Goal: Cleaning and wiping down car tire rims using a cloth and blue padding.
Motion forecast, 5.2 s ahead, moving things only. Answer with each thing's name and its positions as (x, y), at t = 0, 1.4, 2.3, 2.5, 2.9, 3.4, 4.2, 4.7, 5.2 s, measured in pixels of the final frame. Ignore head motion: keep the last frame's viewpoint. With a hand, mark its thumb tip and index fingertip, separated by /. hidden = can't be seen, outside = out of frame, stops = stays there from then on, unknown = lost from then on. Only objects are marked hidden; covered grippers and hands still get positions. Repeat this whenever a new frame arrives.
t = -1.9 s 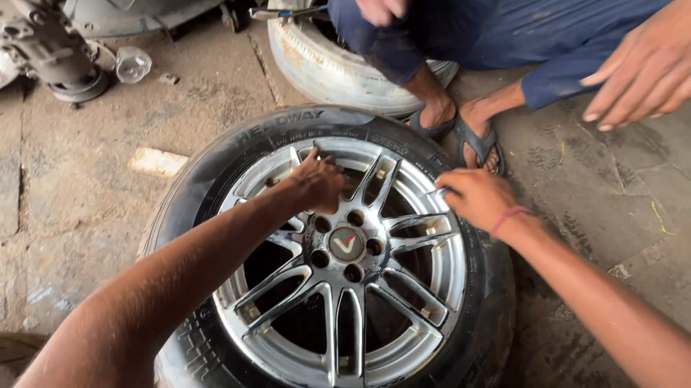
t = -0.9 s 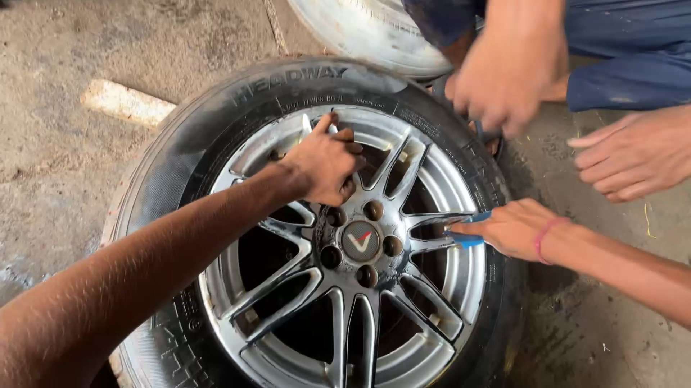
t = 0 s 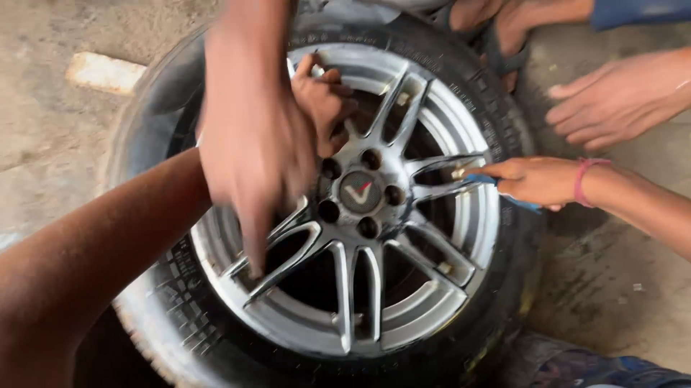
small blue sanding pad: (499, 188) (543, 173) (466, 170) (486, 169) (465, 166) (456, 158) (459, 155) (457, 153) (462, 148)
left hand: (342, 133)/(347, 109) (296, 91)/(287, 35) (422, 161)/(414, 112) (421, 161)/(411, 115) (421, 158)/(410, 112) (400, 148)/(402, 103) (408, 147)/(406, 97) stops
right hand: (493, 191)/(461, 176) (558, 191)/(552, 142) (470, 179)/(484, 117) (486, 174)/(506, 100) (472, 175)/(494, 90) (452, 179)/(466, 95) (457, 174)/(480, 85) (456, 173)/(491, 84) (455, 176)/(485, 88)

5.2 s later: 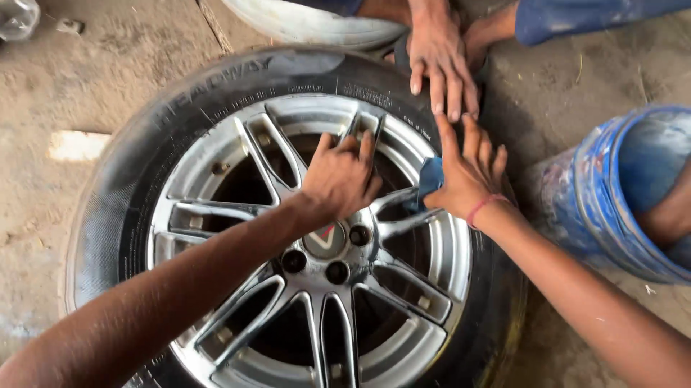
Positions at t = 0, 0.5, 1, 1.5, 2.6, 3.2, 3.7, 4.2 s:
small blue sanding pad: (431, 180) (425, 188) (483, 195) (438, 233) outside hidden hidden (615, 226)
left hand: (377, 187)/(361, 138) (380, 188)/(362, 138) (383, 186)/(367, 136) (379, 193)/(361, 143) (358, 189)/(352, 133) (358, 190)/(347, 134) (375, 186)/(365, 136) (379, 191)/(368, 144)
right hand: (429, 209)/(443, 117) (428, 212)/(436, 122) (488, 194)/(494, 177) (434, 239)/(452, 209) outside (508, 193)/(494, 198) unknown

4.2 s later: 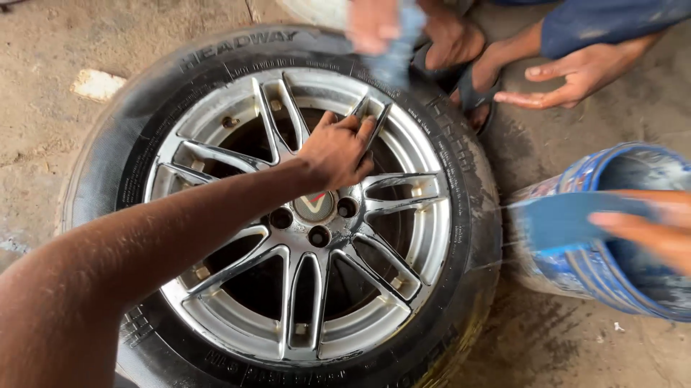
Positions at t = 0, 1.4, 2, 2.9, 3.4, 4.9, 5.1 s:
small blue sanding pad: (572, 221) (468, 286) (458, 276) (437, 279) (468, 193) (443, 257) (384, 354)
left hand: (367, 159)/(365, 115) (377, 171)/(390, 118) (456, 280)/(446, 278) (434, 267)/(424, 264) (406, 207)/(401, 181) (389, 209)/(385, 198) (389, 205)/(387, 194)
right hand: (612, 203)/(591, 194) (472, 298)/(466, 272) (492, 261)/(474, 256) (472, 276)/(451, 252) (483, 212)/(478, 186) (439, 301)/(420, 279) (415, 366)/(388, 342)

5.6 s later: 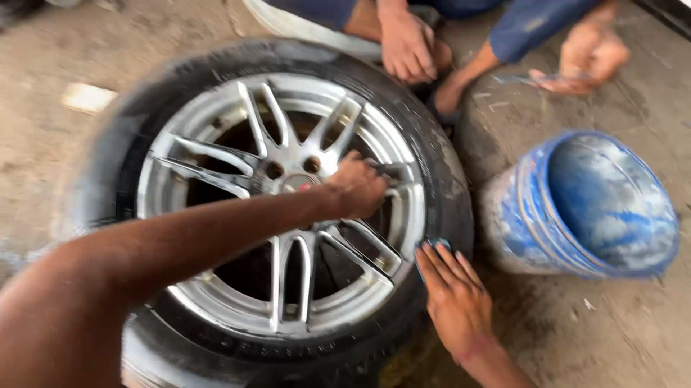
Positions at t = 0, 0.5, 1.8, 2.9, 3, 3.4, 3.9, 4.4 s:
small blue sanding pad: (434, 248) (437, 221) (416, 158) (415, 284) (396, 314) (362, 321) (318, 329) hidden
left hand: (373, 197)/(369, 190) (381, 189)/(377, 178) (386, 210)/(392, 169) (397, 203)/(387, 164) (399, 202)/(385, 163) (399, 206)/(390, 160) (274, 246)/(265, 206) (234, 259)/(220, 205)
right hand: (436, 276)/(420, 245) (445, 239)/(428, 218) (432, 159)/(421, 140) (431, 281)/(414, 269) (414, 310)/(397, 305) (355, 372)/(352, 352) (331, 360)/(336, 357) (337, 173)/(339, 159)

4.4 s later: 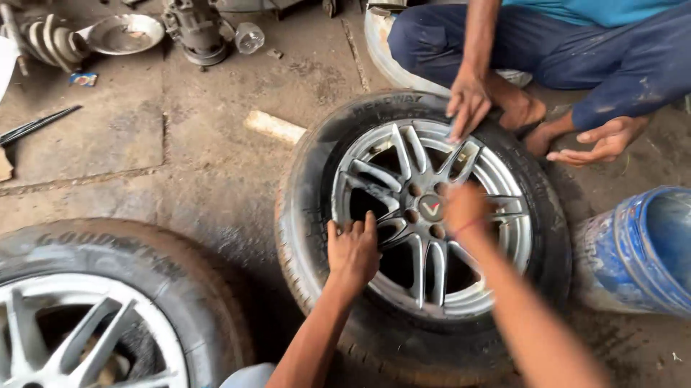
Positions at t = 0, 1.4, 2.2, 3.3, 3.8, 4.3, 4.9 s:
left hand: (373, 248)/(369, 209) (379, 253)/(383, 231) (384, 247)/(385, 231) (394, 260)/(386, 248) (391, 249)/(383, 241) (379, 243)/(374, 234) (372, 233)/(369, 225)
right hand: (445, 197)/(446, 188) (406, 223)/(403, 218) (403, 214)/(407, 221) (388, 217)/(381, 219) (400, 233)/(398, 232) (367, 207)/(364, 209) (404, 214)/(385, 207)

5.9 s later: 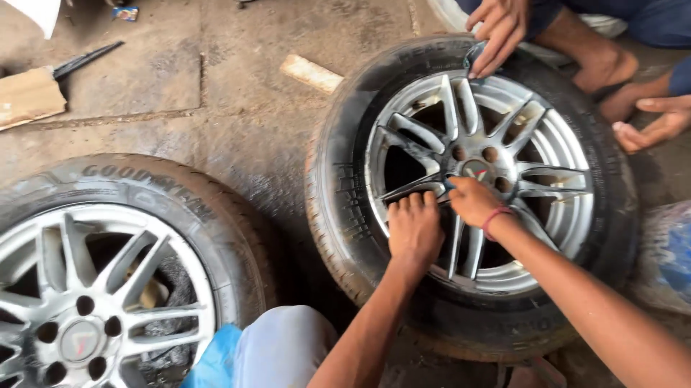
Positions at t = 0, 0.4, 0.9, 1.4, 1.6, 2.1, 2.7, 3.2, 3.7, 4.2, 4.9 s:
small blue sanding pad: (449, 184) hidden hidden hidden hidden (500, 187) (479, 188) (484, 205) (489, 225) (490, 225) (468, 205)
left hand: (427, 220)/(425, 200) (427, 221)/(425, 205) (431, 219)/(422, 208) (442, 217)/(431, 200) (443, 211)/(430, 198) stops
right hand: (449, 191)/(448, 177) (437, 194)/(437, 189) (430, 203)/(431, 200) (426, 202)/(426, 208) (444, 197)/(442, 198) (501, 205)/(494, 199) (484, 199)/(487, 209) (486, 216)/(487, 213) (497, 236)/(480, 217) (497, 233)/(488, 219) (483, 212)/(453, 191)

